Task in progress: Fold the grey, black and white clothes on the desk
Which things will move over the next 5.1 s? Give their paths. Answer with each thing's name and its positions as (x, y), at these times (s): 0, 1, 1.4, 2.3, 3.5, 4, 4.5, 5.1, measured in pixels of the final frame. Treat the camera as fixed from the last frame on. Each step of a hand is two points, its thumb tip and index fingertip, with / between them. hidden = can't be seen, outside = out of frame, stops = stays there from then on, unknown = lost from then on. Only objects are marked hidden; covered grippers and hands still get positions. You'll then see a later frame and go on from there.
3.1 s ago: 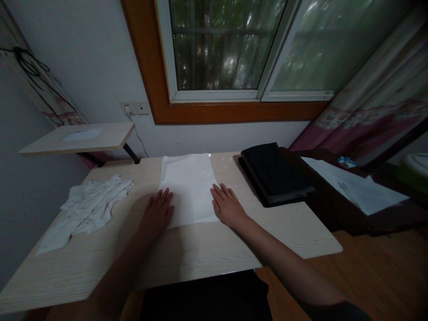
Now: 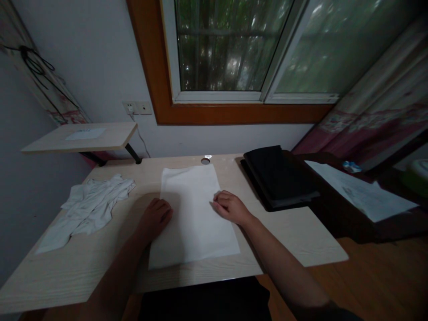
left hand: (172, 210)/(172, 214) (170, 210)/(173, 210) (180, 198)/(185, 189) (166, 188)/(168, 179) (164, 190)/(167, 182) stops
right hand: (214, 204)/(215, 211) (213, 201)/(217, 208) (202, 193)/(196, 185) (213, 186)/(216, 175) (218, 187)/(215, 180) stops

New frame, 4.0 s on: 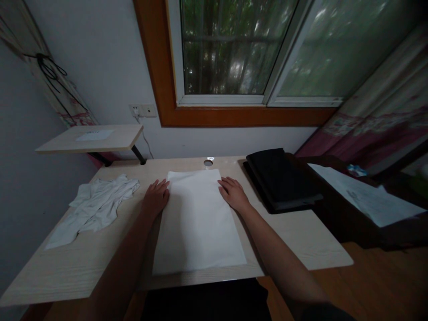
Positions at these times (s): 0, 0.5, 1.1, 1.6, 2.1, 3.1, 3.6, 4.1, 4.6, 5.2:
folded white garment: (197, 214) (197, 214) (197, 214) (197, 214) (197, 214) (197, 214) (197, 214) (197, 214) (197, 215) (194, 160)
left hand: (167, 190)/(169, 182) (167, 190)/(170, 183) (167, 190)/(169, 182) (166, 189)/(169, 180) (178, 194)/(183, 186) (176, 194)/(181, 185) (172, 197)/(167, 185) (173, 206)/(166, 191) (175, 210)/(169, 190) (165, 167)/(155, 151)
right hand: (221, 188)/(218, 181) (221, 188)/(218, 181) (221, 188)/(218, 182) (222, 188)/(218, 181) (190, 195)/(188, 183) (218, 187)/(218, 178) (224, 197)/(222, 189) (220, 204)/(218, 191) (221, 207)/(218, 200) (226, 164)/(226, 159)

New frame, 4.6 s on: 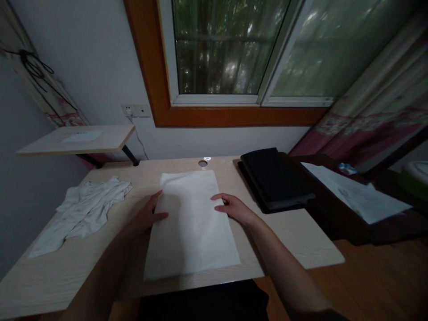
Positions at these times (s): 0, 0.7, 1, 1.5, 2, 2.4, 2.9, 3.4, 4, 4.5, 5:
folded white garment: (191, 217) (186, 161) (188, 181) (189, 184) (189, 194) (190, 197) (190, 206) (189, 202) (189, 200) (191, 218) (191, 212)
left hand: (167, 212)/(161, 192) (156, 169)/(146, 152) (163, 200)/(153, 179) unknown
right hand: (215, 209)/(212, 201) (219, 164)/(219, 159) (216, 194)/(215, 182) (216, 197)/(217, 180) (214, 188)/(217, 183) (218, 195)/(217, 184) (219, 203)/(213, 194) (214, 188)/(213, 181) (214, 188)/(212, 181) (218, 192)/(215, 188) (219, 187)/(217, 186)

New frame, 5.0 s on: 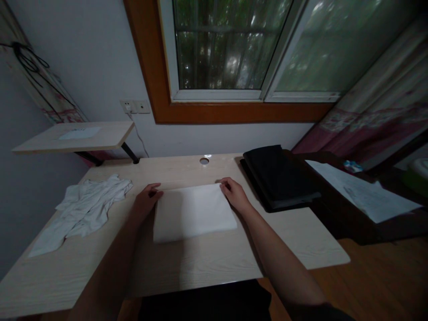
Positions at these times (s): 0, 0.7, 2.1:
left hand: (162, 191)/(160, 184) (189, 207)/(191, 195) (151, 196)/(153, 188)
right hand: (222, 186)/(219, 184) (195, 205)/(195, 191) (228, 188)/(226, 180)

